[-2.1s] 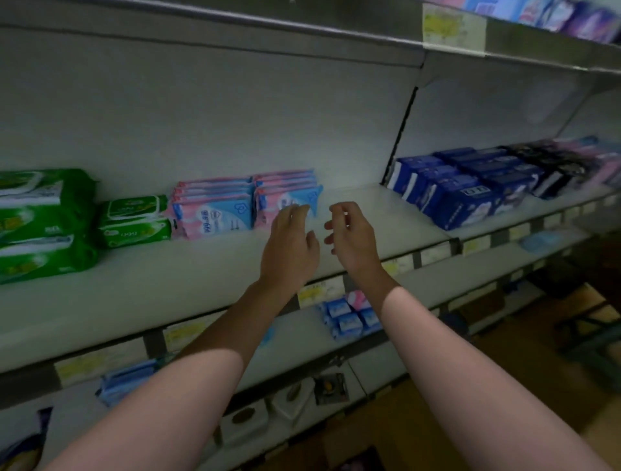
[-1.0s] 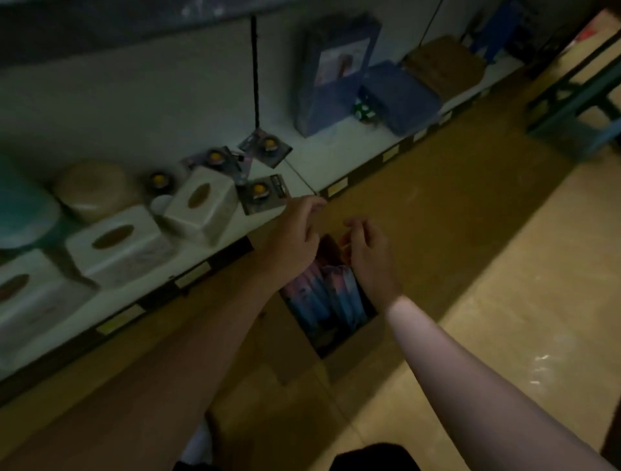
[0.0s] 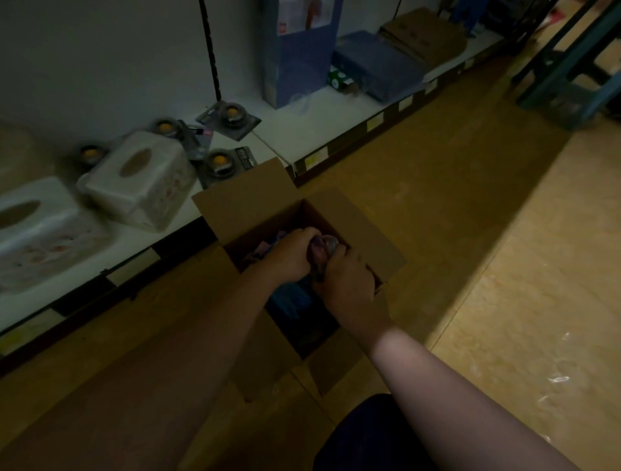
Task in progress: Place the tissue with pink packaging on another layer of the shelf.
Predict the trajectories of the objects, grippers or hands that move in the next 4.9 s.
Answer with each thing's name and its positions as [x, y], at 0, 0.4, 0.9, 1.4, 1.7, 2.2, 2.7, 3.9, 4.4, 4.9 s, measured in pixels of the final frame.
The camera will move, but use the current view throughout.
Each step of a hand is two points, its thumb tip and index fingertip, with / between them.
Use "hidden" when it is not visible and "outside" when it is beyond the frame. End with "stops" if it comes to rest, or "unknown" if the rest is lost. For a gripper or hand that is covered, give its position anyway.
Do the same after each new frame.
pink and blue wet wipe packs: [325, 260] [314, 277] [304, 249] [292, 207] outside hidden hidden hidden hidden hidden
left hand: [313, 257]/[321, 237] [309, 245]/[307, 212] [290, 209]/[292, 211] [258, 171]/[266, 173] outside unknown
right hand: [312, 275]/[338, 252] [307, 277]/[317, 244] [326, 231]/[333, 234] [329, 183]/[319, 180] outside unknown

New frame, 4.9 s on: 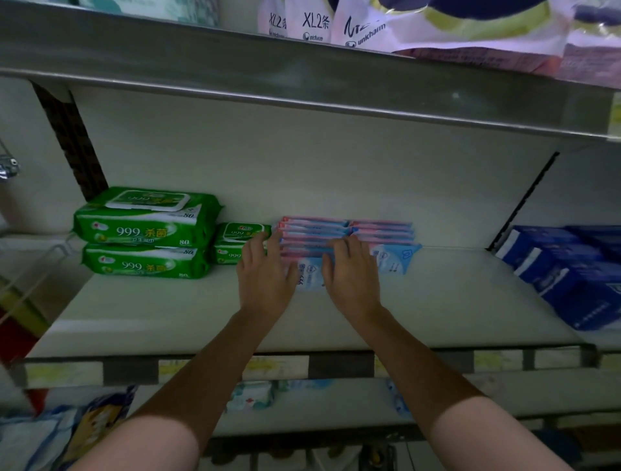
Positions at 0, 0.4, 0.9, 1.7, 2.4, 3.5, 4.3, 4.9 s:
left hand: [292, 266]/[275, 237] [303, 275]/[290, 253] [417, 400]/[420, 372] outside outside outside outside outside
right hand: [328, 256]/[332, 249] [346, 271]/[344, 273] [448, 402]/[437, 404] outside outside outside outside outside

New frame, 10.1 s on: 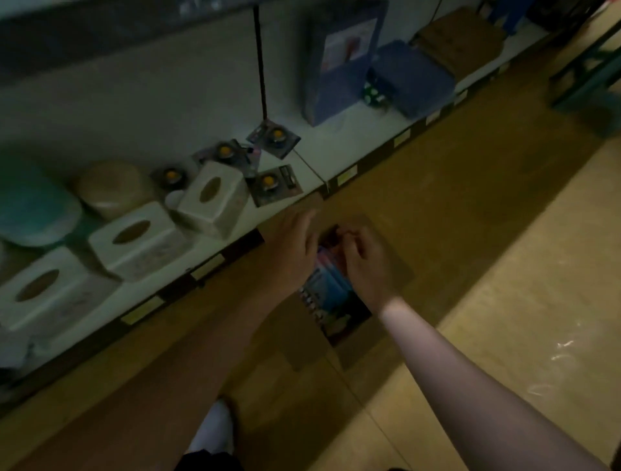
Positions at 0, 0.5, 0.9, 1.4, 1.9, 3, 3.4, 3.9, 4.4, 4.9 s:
pink and blue wet wipe packs: [328, 282] [328, 282] [323, 274] [329, 271] [333, 285] [341, 215] hidden hidden hidden hidden
left hand: [315, 228]/[317, 205] [314, 257]/[320, 243] [311, 268]/[316, 263] [309, 271]/[312, 267] [336, 259]/[337, 239] [314, 163]/[314, 178] unknown
right hand: [347, 233]/[336, 236] [340, 262]/[338, 258] [326, 278]/[336, 262] [318, 285]/[331, 257] [332, 280]/[332, 262] [377, 175]/[375, 193] unknown

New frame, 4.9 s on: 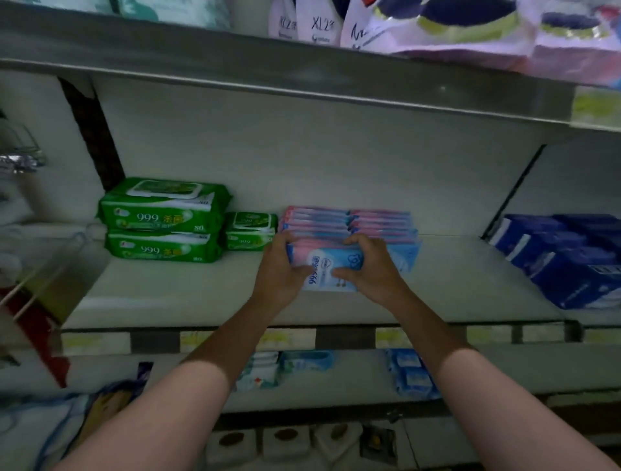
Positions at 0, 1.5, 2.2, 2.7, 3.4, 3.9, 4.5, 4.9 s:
left hand: [311, 271]/[296, 242] [332, 290]/[330, 252] outside/[582, 458] outside outside outside outside outside
right hand: [333, 272]/[343, 245] [384, 289]/[384, 292] outside outside outside outside outside outside

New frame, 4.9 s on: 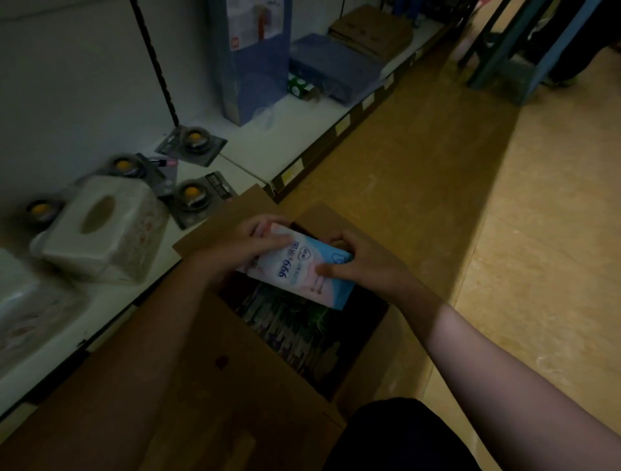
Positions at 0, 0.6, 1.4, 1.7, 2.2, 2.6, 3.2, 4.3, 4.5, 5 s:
pink and blue wet wipe packs: [303, 267] [296, 228] hidden hidden hidden hidden hidden hidden hidden hidden
left hand: [295, 239]/[295, 222] [275, 197]/[266, 192] unknown
right hand: [314, 267]/[319, 244] [317, 203]/[323, 199] unknown

